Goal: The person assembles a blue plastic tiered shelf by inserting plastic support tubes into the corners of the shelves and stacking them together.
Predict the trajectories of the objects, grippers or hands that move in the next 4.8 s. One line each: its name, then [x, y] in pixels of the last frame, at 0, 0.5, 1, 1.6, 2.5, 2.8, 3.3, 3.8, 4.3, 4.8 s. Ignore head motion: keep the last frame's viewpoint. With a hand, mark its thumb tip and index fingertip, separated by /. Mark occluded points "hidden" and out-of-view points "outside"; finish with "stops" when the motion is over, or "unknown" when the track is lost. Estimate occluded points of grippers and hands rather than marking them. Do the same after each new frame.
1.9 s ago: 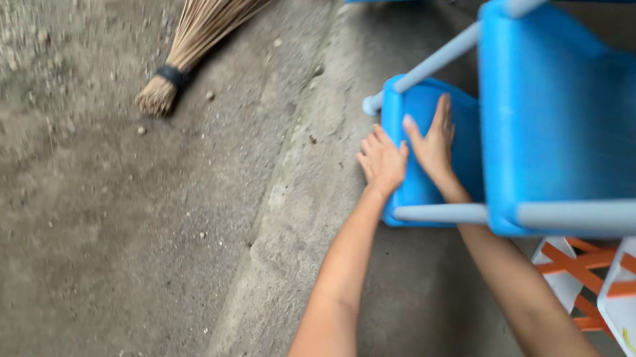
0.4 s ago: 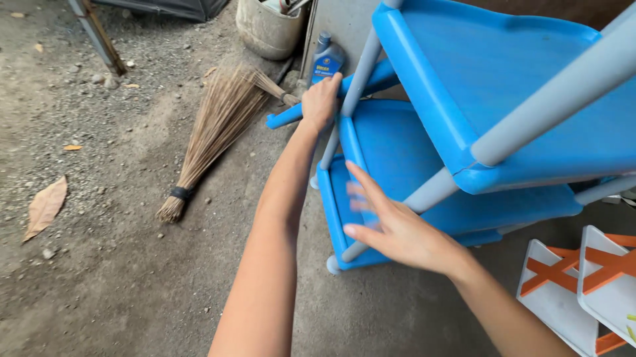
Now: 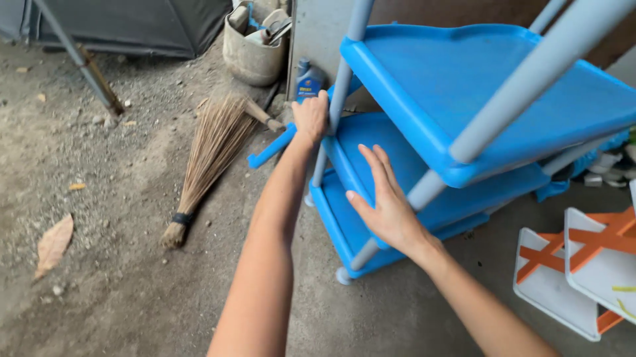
blue plastic shelf tray: [303, 121] [310, 118] [295, 77] hidden outside outside outside outside [563, 92] outside
left hand: [319, 106]/[320, 99] [307, 109]/[315, 90] [262, 67]/[256, 52] outside outside outside [588, 139]/[558, 156] outside/[563, 193] outside/[588, 182] outside
right hand: [351, 195]/[366, 150] [431, 183]/[434, 163] [379, 153]/[388, 142] [490, 159]/[477, 156] outside outside outside outside [628, 159]/[573, 176] outside

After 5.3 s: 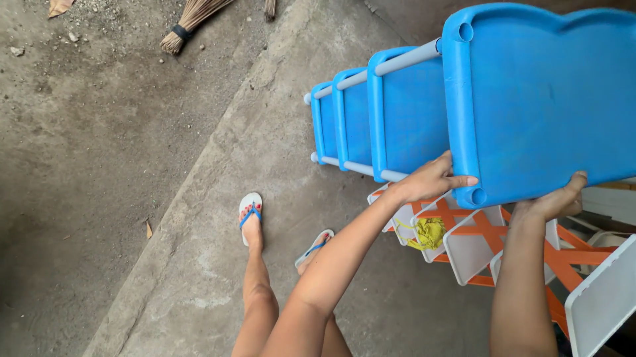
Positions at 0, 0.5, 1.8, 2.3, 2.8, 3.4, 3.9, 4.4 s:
blue plastic shelf tray: [552, 104] [544, 113] [522, 126] [528, 125] [495, 128] [512, 121] [503, 113] [521, 134]
blue tiered rack with gray tubes: [397, 119] [397, 119] [392, 123] [395, 117] [427, 188] [475, 197] [453, 167] [495, 191]
left hand: [478, 182]/[465, 153] [462, 166]/[460, 162] [439, 208]/[442, 173] [460, 175]/[423, 138] [403, 133]/[376, 90] [455, 139]/[414, 120] [454, 56]/[412, 20] [510, 190]/[482, 176]
right hand: [581, 172]/[567, 157] [565, 178]/[546, 167] [548, 176]/[534, 165] [539, 180]/[523, 171] [479, 179]/[467, 183] [500, 194]/[522, 187] [492, 204]/[501, 201] [474, 210]/[482, 203]

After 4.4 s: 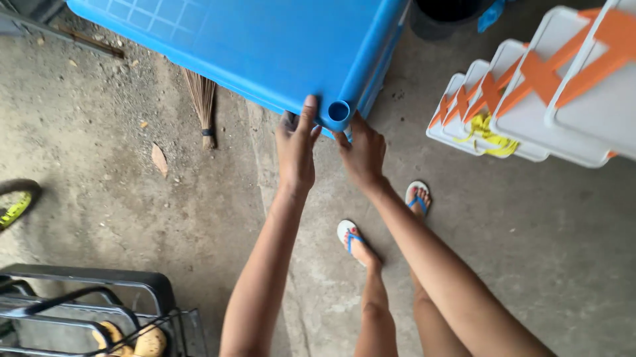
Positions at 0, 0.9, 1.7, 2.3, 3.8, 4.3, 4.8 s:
blue plastic shelf tray: [263, 25] outside [275, 19] [268, 8] [327, 52] [276, 48] [205, 130]
blue tiered rack with gray tubes: [333, 89] [391, 77] [366, 93] [360, 90] [309, 152] [194, 167] [160, 203]
left hand: [302, 97]/[300, 92] [314, 97]/[299, 99] outside outside [217, 113]/[168, 100] [239, 167]/[219, 157] [256, 158]/[236, 147]
right hand: [333, 127]/[342, 110] [350, 128]/[353, 111] [377, 22]/outside [371, 23]/[375, 3] [505, 49]/[493, 20] outside [184, 144]/[161, 108]

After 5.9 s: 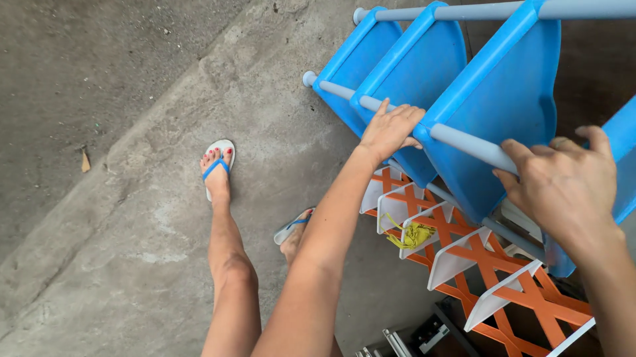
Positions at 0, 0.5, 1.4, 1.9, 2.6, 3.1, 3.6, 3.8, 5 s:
blue plastic shelf tray: [611, 178] [608, 163] [612, 173] [622, 181] [631, 175] [621, 177] [611, 163] [609, 166] [608, 154]
blue tiered rack with gray tubes: [467, 104] [466, 100] [466, 107] [482, 107] [480, 95] [474, 101] [463, 102] [462, 105] [459, 108]
left hand: [419, 149]/[427, 113] [409, 136]/[418, 124] [410, 144]/[421, 127] [428, 168]/[447, 109] [422, 160]/[444, 127] [419, 154]/[436, 121] [418, 161]/[436, 115] [418, 161]/[436, 120] [411, 162]/[431, 125]
right hand: [503, 175]/[512, 153] [498, 184]/[506, 158] [493, 184]/[500, 158] [492, 185]/[509, 169] [484, 182]/[487, 166] [412, 155]/[426, 139] [412, 135]/[415, 142] [412, 135]/[418, 147] [426, 161]/[432, 165]

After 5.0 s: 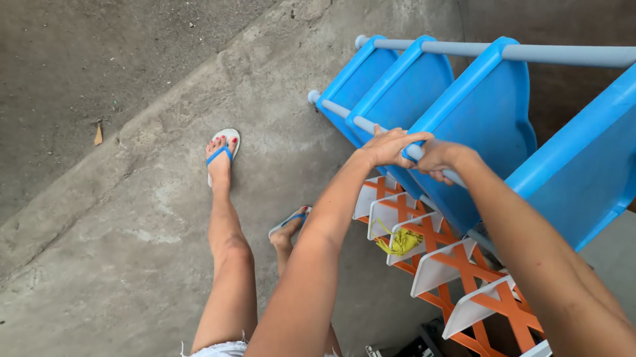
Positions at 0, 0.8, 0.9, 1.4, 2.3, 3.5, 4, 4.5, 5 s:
blue plastic shelf tray: [586, 174] [586, 164] [588, 166] [582, 170] [603, 167] [568, 198] [534, 209] [515, 231] hidden
blue tiered rack with gray tubes: [457, 124] [453, 124] [451, 117] [455, 119] [478, 125] [469, 135] [460, 134] [465, 118] [430, 101]
left hand: [410, 171]/[431, 138] [407, 169]/[432, 138] [403, 170]/[428, 137] [407, 168]/[424, 132] [409, 172]/[442, 138] [383, 133]/[381, 112] [319, 128]/[324, 113] [316, 127]/[326, 117] [327, 103]/[337, 101]
right hand: [423, 172]/[429, 175] [428, 163]/[430, 153] [431, 167]/[433, 159] [432, 159]/[432, 145] [413, 172]/[430, 156] [619, 17]/[617, 2] [402, 114]/[411, 102] [384, 129]/[388, 130] [394, 87]/[397, 80]

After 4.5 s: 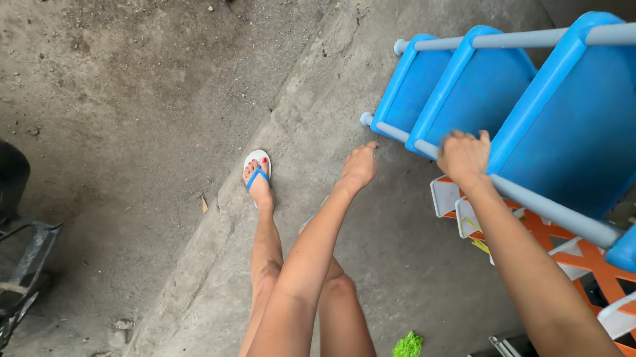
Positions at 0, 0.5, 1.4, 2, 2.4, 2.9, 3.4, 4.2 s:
blue tiered rack with gray tubes: [537, 124] [489, 110] [451, 100] [472, 117] [467, 133] [457, 139] [469, 132] [528, 162]
left hand: [367, 158]/[375, 144] [372, 129]/[382, 123] [408, 57]/[421, 50] [404, 64]/[415, 60] [421, 93]/[419, 87] [414, 109]/[413, 100] [422, 81]/[427, 75] [422, 181]/[431, 169]
right hand: [439, 147]/[444, 146] [438, 89]/[440, 81] [474, 74]/[491, 74] [483, 50]/[492, 47] [484, 56]/[478, 70] [481, 68]/[468, 75] [469, 83]/[478, 85] [506, 246]/[506, 237]

